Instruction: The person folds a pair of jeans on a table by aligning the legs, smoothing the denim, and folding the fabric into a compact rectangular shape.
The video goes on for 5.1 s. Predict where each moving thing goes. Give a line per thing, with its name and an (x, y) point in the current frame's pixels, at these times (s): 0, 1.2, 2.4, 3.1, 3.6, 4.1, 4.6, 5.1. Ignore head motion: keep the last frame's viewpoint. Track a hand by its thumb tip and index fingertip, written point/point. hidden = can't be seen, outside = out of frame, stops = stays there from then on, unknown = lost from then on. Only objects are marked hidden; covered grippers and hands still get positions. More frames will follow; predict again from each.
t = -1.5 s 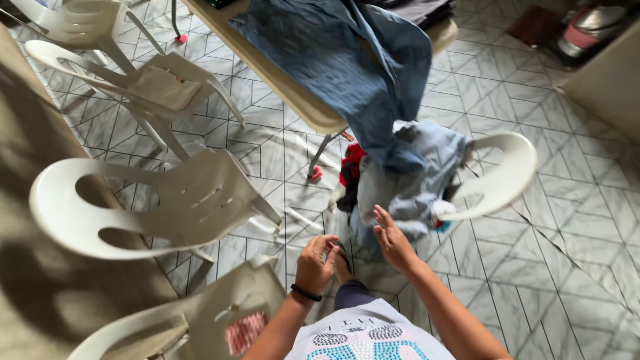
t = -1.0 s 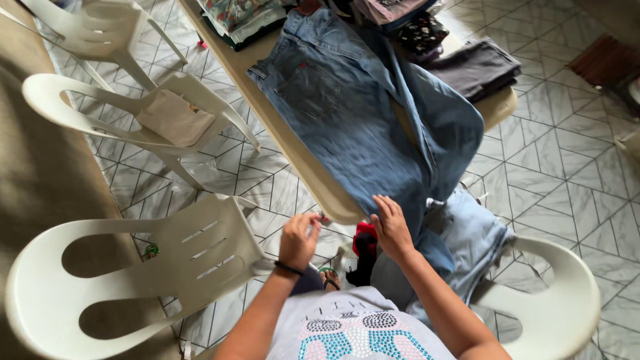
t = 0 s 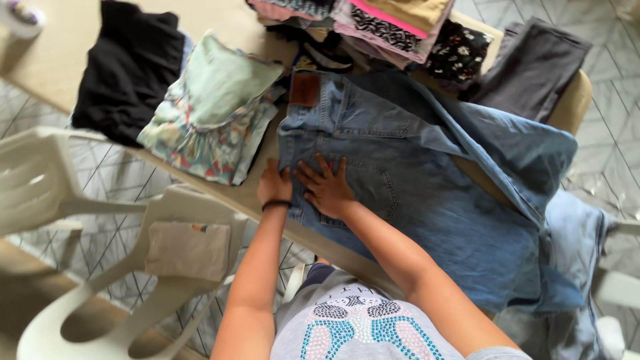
blue denim jeans: (415, 180) (369, 173) (370, 152) (376, 178) (371, 188) (366, 185) (362, 184) (375, 177)
left hand: (288, 169)/(277, 165) (260, 66)/(249, 90) (235, 111)/(236, 105) (247, 175)/(244, 175) (289, 130)/(268, 127) (280, 115)/(268, 123) (282, 124)/(268, 134) (277, 122)/(271, 130)
right hand: (305, 195)/(294, 172) (429, 141)/(435, 136) (568, 153)/(561, 149) (498, 251)/(488, 239) (395, 120)/(403, 117) (383, 126)/(386, 132) (390, 115)/(401, 109) (319, 171)/(314, 146)

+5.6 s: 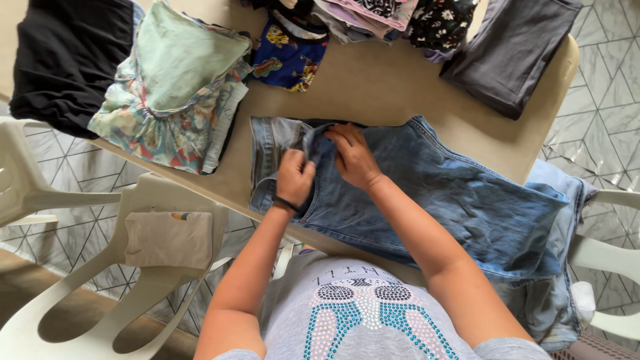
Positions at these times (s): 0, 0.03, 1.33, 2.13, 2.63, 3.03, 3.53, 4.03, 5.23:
blue denim jeans: (405, 190) (404, 190) (409, 197) (389, 172) (391, 182) (408, 179) (405, 189) (442, 206) (408, 195)
left hand: (307, 159)/(300, 163) (310, 163)/(302, 166) (298, 164)/(266, 126) (288, 116)/(270, 98) (351, 181)/(351, 143) (355, 183)/(350, 149) (434, 255)/(444, 247) (447, 240)/(462, 245) (448, 252)/(463, 234)
right hand: (340, 153)/(329, 131) (338, 153)/(326, 131) (301, 131)/(307, 129) (395, 107)/(397, 94) (396, 187)/(417, 166) (533, 263)/(548, 270) (532, 253)/(510, 243) (616, 267)/(622, 259) (519, 287)/(509, 273)

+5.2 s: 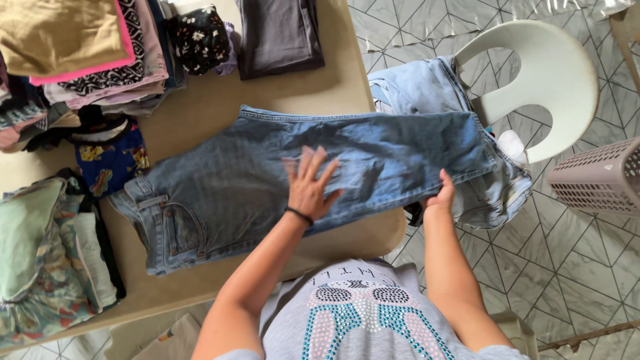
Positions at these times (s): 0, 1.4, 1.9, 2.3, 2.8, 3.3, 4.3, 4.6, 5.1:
blue denim jeans: (295, 170) (319, 168) (292, 173) (286, 179) (279, 183) (285, 173) (297, 165) (280, 171) (268, 174)
left hand: (343, 191)/(339, 169) (324, 169)/(313, 144) (241, 170)/(268, 156) (413, 121)/(402, 113) (384, 130)/(381, 130) (386, 96)/(387, 82) (364, 137)/(365, 123) (391, 115)/(381, 114) (378, 122)/(370, 126)
right hand: (443, 166)/(432, 161) (472, 133)/(494, 103) (441, 161)/(425, 163) (495, 149)/(484, 138) (457, 182)/(443, 186) (433, 166)/(442, 160) (509, 163)/(499, 170) (426, 183)/(418, 188) (412, 186)/(414, 185)

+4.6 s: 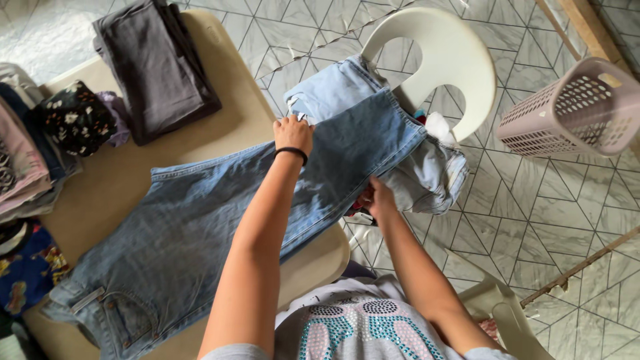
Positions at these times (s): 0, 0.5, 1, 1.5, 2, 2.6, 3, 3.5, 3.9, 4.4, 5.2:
blue denim jeans: (225, 215) (215, 221) (211, 225) (219, 222) (238, 226) (256, 225) (207, 260) (217, 240) (218, 234) (200, 246) (215, 242)
left hand: (314, 124)/(305, 125) (307, 131)/(302, 137) (297, 129)/(291, 130) (302, 134)/(296, 132) (346, 188)/(322, 151) (332, 228)/(314, 194) (121, 282)/(184, 244) (139, 277)/(135, 259) (135, 277)/(127, 271) (123, 284)/(108, 284) (228, 238)/(195, 220)
right hand: (374, 173)/(368, 180) (362, 180)/(364, 177) (368, 177)/(366, 179) (370, 180)/(371, 176) (427, 148)/(423, 133) (438, 147)/(442, 101) (252, 330)/(234, 306) (266, 291)/(260, 268) (313, 265)/(315, 239) (244, 226)/(232, 194) (236, 243)/(218, 216)

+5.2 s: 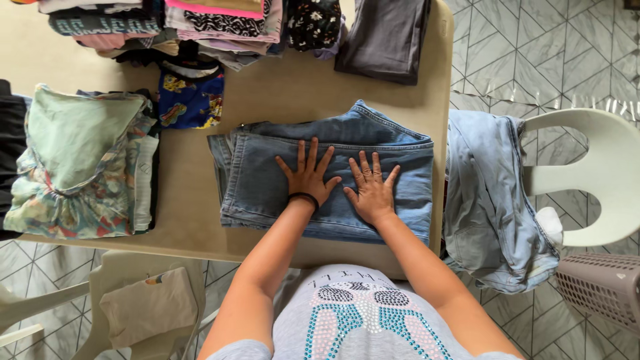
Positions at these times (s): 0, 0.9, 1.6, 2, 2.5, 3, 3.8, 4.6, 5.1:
blue denim jeans: (330, 175) (325, 179) (338, 172) (337, 175) (333, 177) (332, 181) (263, 197) (257, 181) (269, 188)
left hand: (340, 180)/(331, 148) (250, 172)/(235, 170) (325, 171)/(313, 170) (320, 162)/(314, 161) (294, 177)/(282, 174) (396, 195)/(389, 160) (243, 214)/(245, 194) (222, 208)/(185, 215) (241, 179)/(211, 163)
right hand: (343, 189)/(350, 159) (382, 160)/(392, 152) (388, 206)/(399, 176) (410, 244)/(421, 209) (440, 242)/(447, 234) (448, 221)/(448, 211) (256, 221)/(237, 196) (296, 145)/(302, 130) (240, 161)/(221, 145)

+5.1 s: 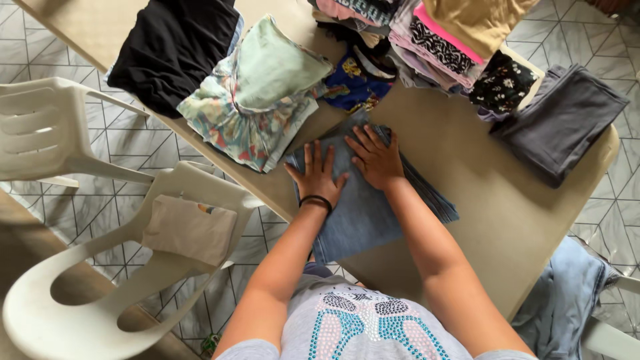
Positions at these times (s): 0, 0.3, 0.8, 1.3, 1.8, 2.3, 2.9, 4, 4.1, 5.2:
blue denim jeans: (360, 195) (365, 190) (372, 206) (294, 259) (213, 271) (16, 305) (156, 259) hidden hidden hidden
pale blue denim garment: (565, 300) (565, 300) (565, 300) (565, 300) (565, 300) (565, 300) (565, 300) (565, 300) (565, 300) outside
left hand: (347, 175)/(330, 146) (329, 188)/(298, 169) (328, 231)/(318, 219) (251, 291)/(262, 277) (186, 308)/(196, 297) (32, 344)/(28, 332) (259, 261)/(245, 263) (439, 304)/(452, 280) (454, 317)/(469, 294) outside
right hand: (353, 159)/(347, 137) (378, 152)/(382, 121) (409, 192)/(411, 186) (325, 229)/(318, 206) (223, 226)/(221, 204) (198, 211)/(197, 197) (247, 239)/(243, 223) (449, 296)/(455, 287) (457, 306)/(460, 297) outside

